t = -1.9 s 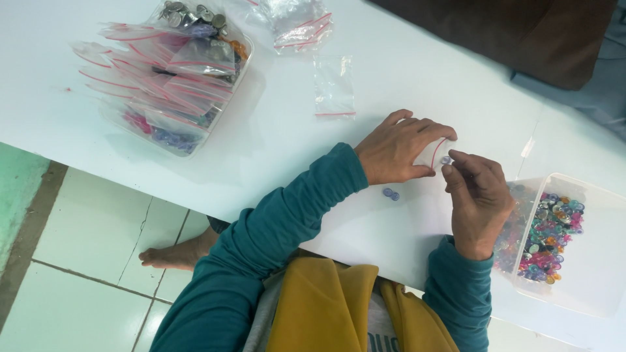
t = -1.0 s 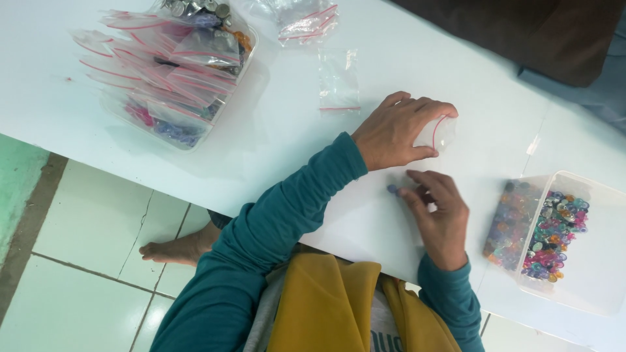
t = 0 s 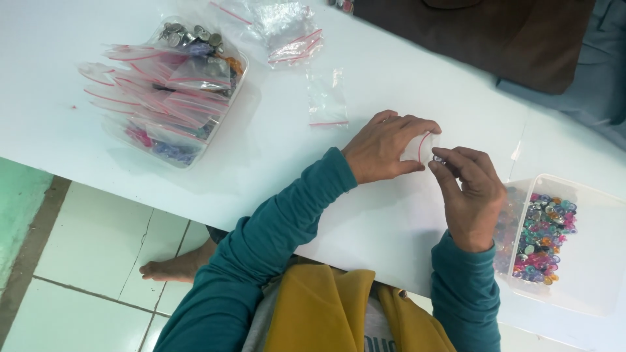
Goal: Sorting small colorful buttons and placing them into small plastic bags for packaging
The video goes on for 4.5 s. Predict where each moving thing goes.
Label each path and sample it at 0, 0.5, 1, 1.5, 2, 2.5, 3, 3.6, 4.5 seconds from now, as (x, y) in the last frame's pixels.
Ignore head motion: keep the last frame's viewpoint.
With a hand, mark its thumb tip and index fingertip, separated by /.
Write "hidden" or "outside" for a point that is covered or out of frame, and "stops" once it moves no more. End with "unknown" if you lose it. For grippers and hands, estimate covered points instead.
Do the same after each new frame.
small clear zip bag with red seal: (419, 149) (418, 149) (426, 133) (436, 144) (448, 135) (452, 138) (453, 138) (451, 132) (445, 132)
pair of purple buttons: (437, 159) (410, 151) (411, 155) (413, 160) (429, 160) (428, 156) (432, 155) (427, 158) (428, 159)
left hand: (424, 167)/(437, 127) (425, 169)/(439, 130) (430, 141)/(440, 123) (440, 142)/(456, 135) (431, 154)/(424, 152) (435, 147)/(431, 145) (433, 149)/(429, 146) (430, 150)/(427, 147) (438, 153)/(431, 152)
right hand: (436, 160)/(439, 149) (436, 157)/(442, 144) (443, 148)/(454, 128) (417, 154)/(421, 149) (430, 150)/(433, 146) (430, 150)/(432, 148) (433, 150)/(436, 144) (427, 153)/(432, 146) (434, 149)/(436, 149)

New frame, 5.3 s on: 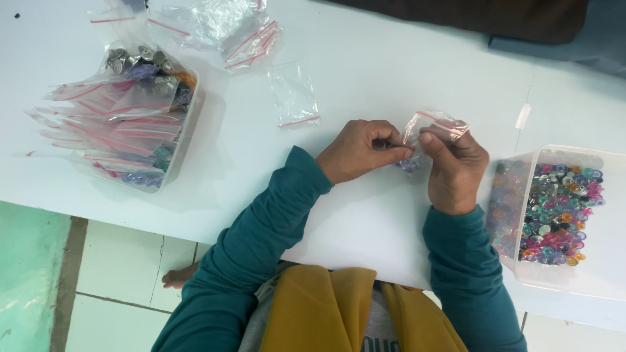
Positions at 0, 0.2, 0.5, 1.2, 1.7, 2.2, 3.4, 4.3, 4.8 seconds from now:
small clear zip bag with red seal: (428, 136) (430, 141) (433, 147) (431, 121) (429, 125) (432, 120) (419, 129) (412, 134) (417, 124)
pair of purple buttons: (409, 164) (408, 166) (408, 160) (408, 145) (414, 144) (418, 145) hidden hidden hidden
left hand: (412, 157)/(405, 156) (409, 159)/(403, 156) (415, 164)/(408, 162) (412, 137)/(409, 133) (416, 133)/(413, 132) (420, 138)/(416, 135) (414, 126)/(412, 123) (411, 126)/(410, 125) (408, 114)/(405, 110)
right hand: (420, 135)/(425, 131) (408, 139)/(413, 135) (412, 138)/(417, 138) (436, 125)/(431, 125) (417, 126)/(420, 125) (441, 117)/(437, 123) (417, 130)/(415, 131) (420, 130)/(420, 129) (433, 123)/(435, 121)

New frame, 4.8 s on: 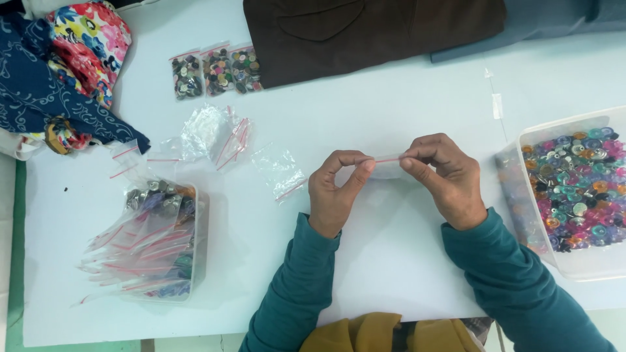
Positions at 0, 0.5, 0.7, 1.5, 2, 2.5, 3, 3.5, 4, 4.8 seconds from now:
small clear zip bag with red seal: (387, 168) (389, 166) (386, 166) (374, 173) (313, 198) (229, 256) (170, 272) (165, 288) (180, 260) (153, 276)
pair of purple buttons: hidden hidden hidden (360, 195) (316, 228) (237, 287) (167, 305) (151, 314) hidden hidden
filled zip bag of buttons: (149, 290) (149, 290) (149, 290) (149, 290) (149, 290) (146, 304) (159, 289) (158, 302) (160, 291) (143, 299)
left hand: (373, 165)/(370, 161) (369, 163)/(367, 160) (365, 163)/(364, 161) (357, 167)/(357, 159) (269, 220)/(270, 206) (127, 343)/(105, 332) (129, 323)/(122, 324) (124, 327)/(107, 323) (152, 319)/(117, 326) (374, 253)/(375, 254)
right hand: (403, 160)/(405, 157) (413, 154)/(413, 155) (410, 156)/(409, 157) (374, 185)/(376, 181) (315, 216)/(316, 208) (230, 276)/(230, 267) (161, 297)/(164, 288) (154, 301)/(151, 297) (170, 278)/(190, 265) (376, 235)/(364, 203)

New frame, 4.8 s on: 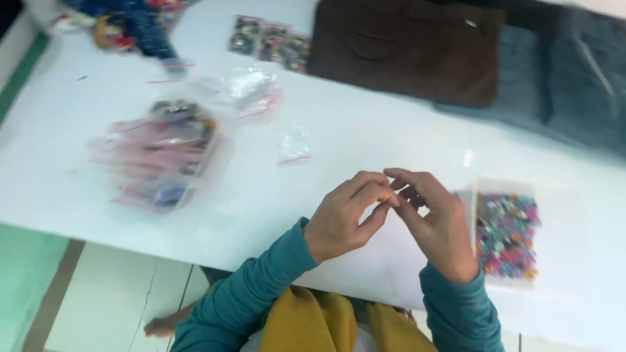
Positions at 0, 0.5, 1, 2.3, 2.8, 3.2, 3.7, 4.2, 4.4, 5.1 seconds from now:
pink button: hidden hidden hidden hidden hidden hidden hidden (389, 179) (376, 174) (385, 172)
pink button: hidden hidden hidden hidden hidden hidden hidden (414, 184) (392, 173) (393, 174)
left hand: (389, 203)/(393, 200) (486, 245)/(488, 221) (486, 215)/(500, 203) (503, 242)/(507, 220) (522, 224)/(523, 223) (496, 226)/(496, 230) (518, 228)/(519, 225) (386, 181)/(387, 175) (378, 178)/(377, 172) (406, 180)/(409, 171)
right hand: (388, 198)/(389, 170) (506, 274)/(533, 227) (542, 231)/(540, 203) (527, 244)/(534, 218) (554, 250)/(549, 234) (521, 249)/(514, 235) (536, 238)/(531, 226) (421, 186)/(414, 179) (400, 177)/(393, 171) (422, 196)/(424, 176)

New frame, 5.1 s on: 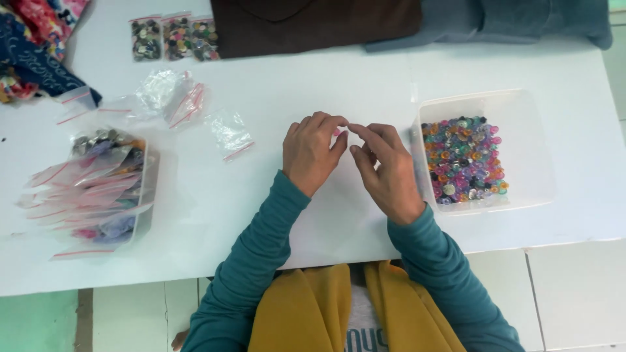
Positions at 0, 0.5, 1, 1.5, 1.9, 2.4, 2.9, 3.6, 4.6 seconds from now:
pink button: hidden hidden hidden (400, 162) (323, 150) stops
pink button: hidden hidden hidden (452, 160) (341, 147) stops
left hand: (344, 135)/(344, 125) (450, 165)/(448, 168) (443, 161)/(442, 167) (400, 166)/(397, 162) (324, 154)/(318, 149) (324, 156)/(319, 147) (358, 154)/(353, 151) (451, 172)/(444, 173) (331, 171)/(324, 163)
right hand: (356, 147)/(351, 126) (488, 171)/(480, 156) (476, 178)/(471, 166) (454, 160)/(456, 149) (339, 151)/(338, 140) (335, 151)/(337, 139) (381, 184)/(376, 171) (471, 183)/(459, 172) (363, 181)/(366, 179)

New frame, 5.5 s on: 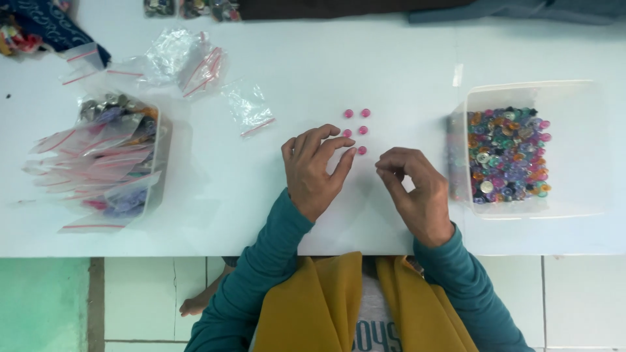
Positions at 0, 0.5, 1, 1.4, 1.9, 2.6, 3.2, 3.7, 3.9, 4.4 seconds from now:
left hand: (354, 152)/(351, 145) (496, 172)/(491, 173) (488, 169)/(491, 171) (486, 168)/(492, 169) (508, 166)/(508, 156) (351, 178)/(342, 172) (458, 172)/(461, 162) (474, 166)/(471, 176) stops
right hand: (381, 169)/(379, 165) (514, 179)/(511, 168) (500, 186)/(504, 176) (500, 185)/(505, 176) (520, 164)/(525, 158) (364, 175)/(366, 168) (489, 173)/(486, 165) (512, 173)/(507, 160) (509, 178)/(504, 163) (506, 178)/(506, 167)

